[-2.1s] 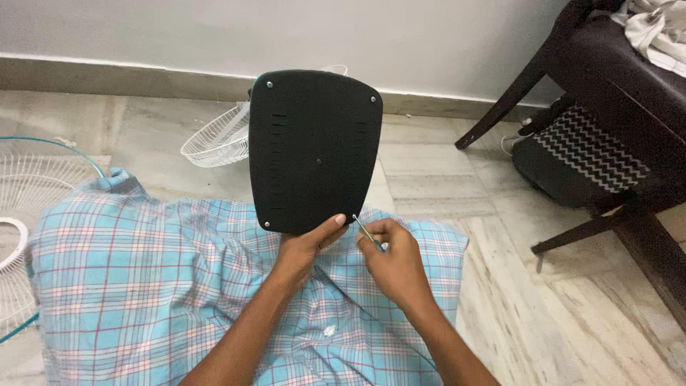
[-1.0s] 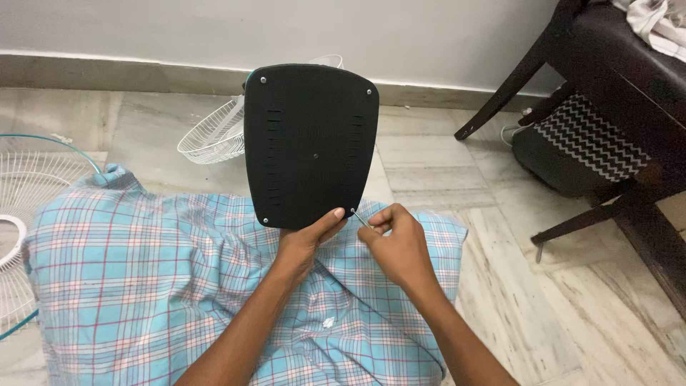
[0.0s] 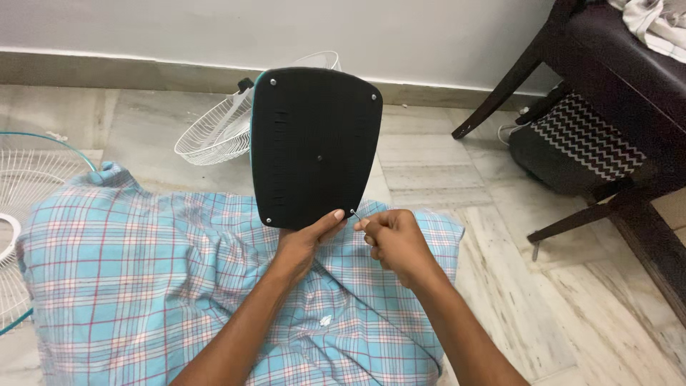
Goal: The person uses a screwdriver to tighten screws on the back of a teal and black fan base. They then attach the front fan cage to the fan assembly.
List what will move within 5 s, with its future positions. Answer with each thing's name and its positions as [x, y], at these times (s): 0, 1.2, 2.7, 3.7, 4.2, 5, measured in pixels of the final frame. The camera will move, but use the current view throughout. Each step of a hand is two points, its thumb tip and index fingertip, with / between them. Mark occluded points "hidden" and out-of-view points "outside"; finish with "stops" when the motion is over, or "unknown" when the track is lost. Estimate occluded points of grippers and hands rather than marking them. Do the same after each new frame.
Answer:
teal and black table fan: [314, 147] [309, 146] [301, 141] [306, 142] [307, 144] [315, 149]
left hand: [338, 214]/[333, 210] [337, 213]/[335, 208] [292, 180]/[279, 183] [293, 182]/[280, 186] [295, 184]/[282, 187] [304, 191]/[289, 194]
right hand: [365, 225]/[358, 230] [364, 222]/[353, 228] [363, 226]/[364, 213] [366, 229]/[366, 233] [364, 230]/[364, 231] [363, 221]/[365, 239]

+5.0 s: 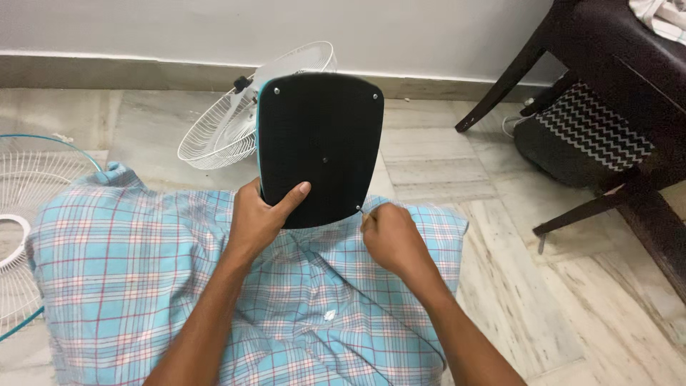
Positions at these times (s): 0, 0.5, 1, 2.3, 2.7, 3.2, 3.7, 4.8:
teal and black table fan: [317, 148] [312, 148] [318, 199] [324, 218] [323, 218] [323, 218] [331, 222] [333, 226]
green-handled screwdriver: [366, 216] [371, 212] [373, 201] [375, 186] [374, 184] [372, 182] [379, 184] [376, 186]
left hand: [307, 190]/[292, 193] [306, 189]/[291, 191] [311, 250]/[296, 229] [358, 189]/[333, 173] [359, 189]/[334, 173] [357, 187]/[333, 169] [372, 188]/[375, 158] [355, 199]/[347, 153]
right hand: [366, 219]/[369, 237] [375, 216]/[371, 221] [372, 207]/[371, 202] [376, 198]/[378, 185] [376, 200]/[377, 185] [374, 190]/[374, 184] [382, 186]/[389, 185] [386, 193]/[373, 200]

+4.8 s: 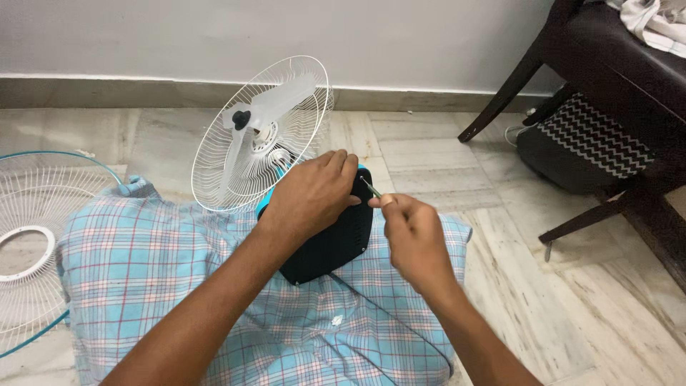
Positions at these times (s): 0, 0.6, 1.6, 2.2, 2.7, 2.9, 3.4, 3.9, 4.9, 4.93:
green-handled screwdriver: [375, 193] [377, 203] [376, 192] [386, 208] [376, 194] [376, 194] [374, 193] stops
right hand: [385, 200]/[373, 207] [374, 212]/[387, 211] [378, 204]/[387, 209] [380, 209]/[390, 202] [380, 196]/[381, 200] [382, 199]/[383, 205] [376, 204]/[385, 213] [380, 197]/[371, 205] stops

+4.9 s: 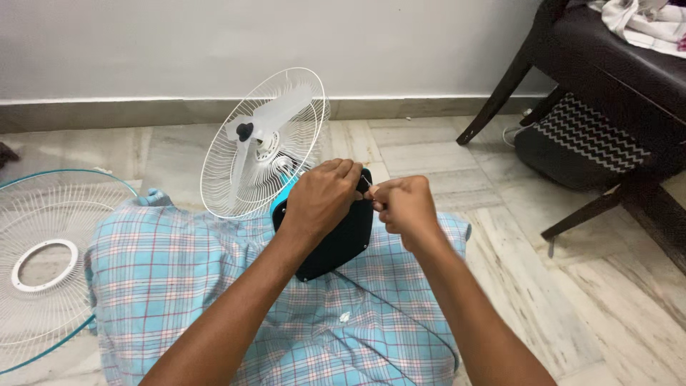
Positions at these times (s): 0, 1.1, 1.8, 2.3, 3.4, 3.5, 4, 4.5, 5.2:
teal and black table fan: [344, 232] [324, 200] [325, 196] [326, 196] [326, 194] [324, 191] [328, 191] [323, 183] [326, 189]
green-handled screwdriver: [370, 186] [300, 221] [298, 211] [299, 210] [300, 209] [299, 207] stops
left hand: [358, 197]/[354, 168] [285, 217]/[287, 183] [287, 211]/[291, 180] [289, 211]/[293, 181] [288, 209]/[292, 179] stops
right hand: [376, 190]/[370, 197] [306, 238]/[305, 218] [315, 234]/[307, 205] [307, 231]/[309, 206] [306, 216]/[307, 229] [309, 214]/[303, 227] [308, 232]/[308, 222] [304, 211]/[311, 219] [318, 224]/[316, 216]

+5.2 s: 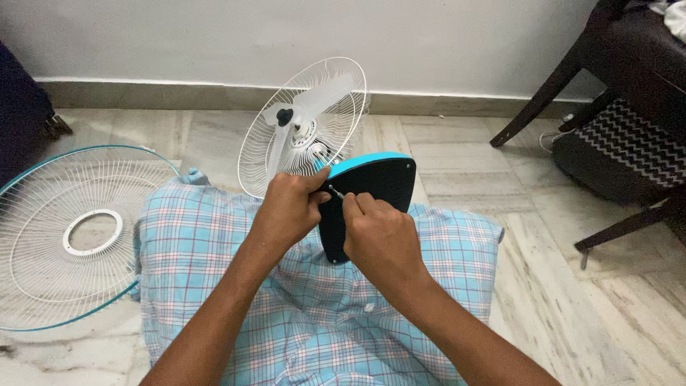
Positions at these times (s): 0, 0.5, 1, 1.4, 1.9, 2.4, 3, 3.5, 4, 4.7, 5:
teal and black table fan: [363, 182] [362, 185] [366, 181] [371, 181] [371, 183] [363, 183] [366, 163] stops
green-handled screwdriver: [340, 195] [337, 199] [343, 198] [347, 192] [357, 204] [375, 261] [365, 247] [361, 244] [352, 240] [354, 241] [356, 245]
left hand: [326, 194]/[331, 167] [324, 196]/[331, 169] [330, 193]/[333, 167] [334, 193]/[338, 166] [338, 197]/[336, 162] [346, 227]/[330, 240] [350, 195]/[339, 206] [349, 198]/[337, 208] stops
right hand: [355, 217]/[353, 208] [344, 204]/[335, 213] [348, 213]/[357, 216] [356, 214]/[359, 211] [362, 209]/[359, 211] [364, 260]/[362, 252] [361, 246]/[362, 239] [359, 249]/[361, 238] [356, 242]/[352, 259] [358, 255]/[360, 243] [356, 250]/[355, 253]

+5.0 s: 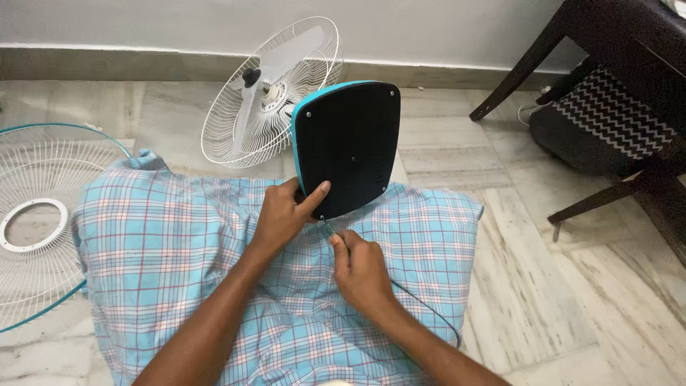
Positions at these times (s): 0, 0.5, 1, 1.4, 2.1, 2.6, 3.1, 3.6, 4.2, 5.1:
left hand: [326, 187]/[313, 197] [326, 187]/[313, 196] [327, 187]/[312, 198] [327, 190]/[312, 201] [326, 190]/[311, 201] [324, 191]/[311, 203] [324, 194]/[309, 204] [326, 198]/[307, 213] stops
right hand: [334, 240]/[333, 242] [344, 245]/[348, 241] [330, 245]/[340, 249] [342, 233]/[335, 243] [330, 250]/[341, 254] [342, 235]/[338, 249] [334, 247]/[342, 245] [337, 242]/[328, 256] [337, 250]/[341, 245] [336, 242]/[336, 240]

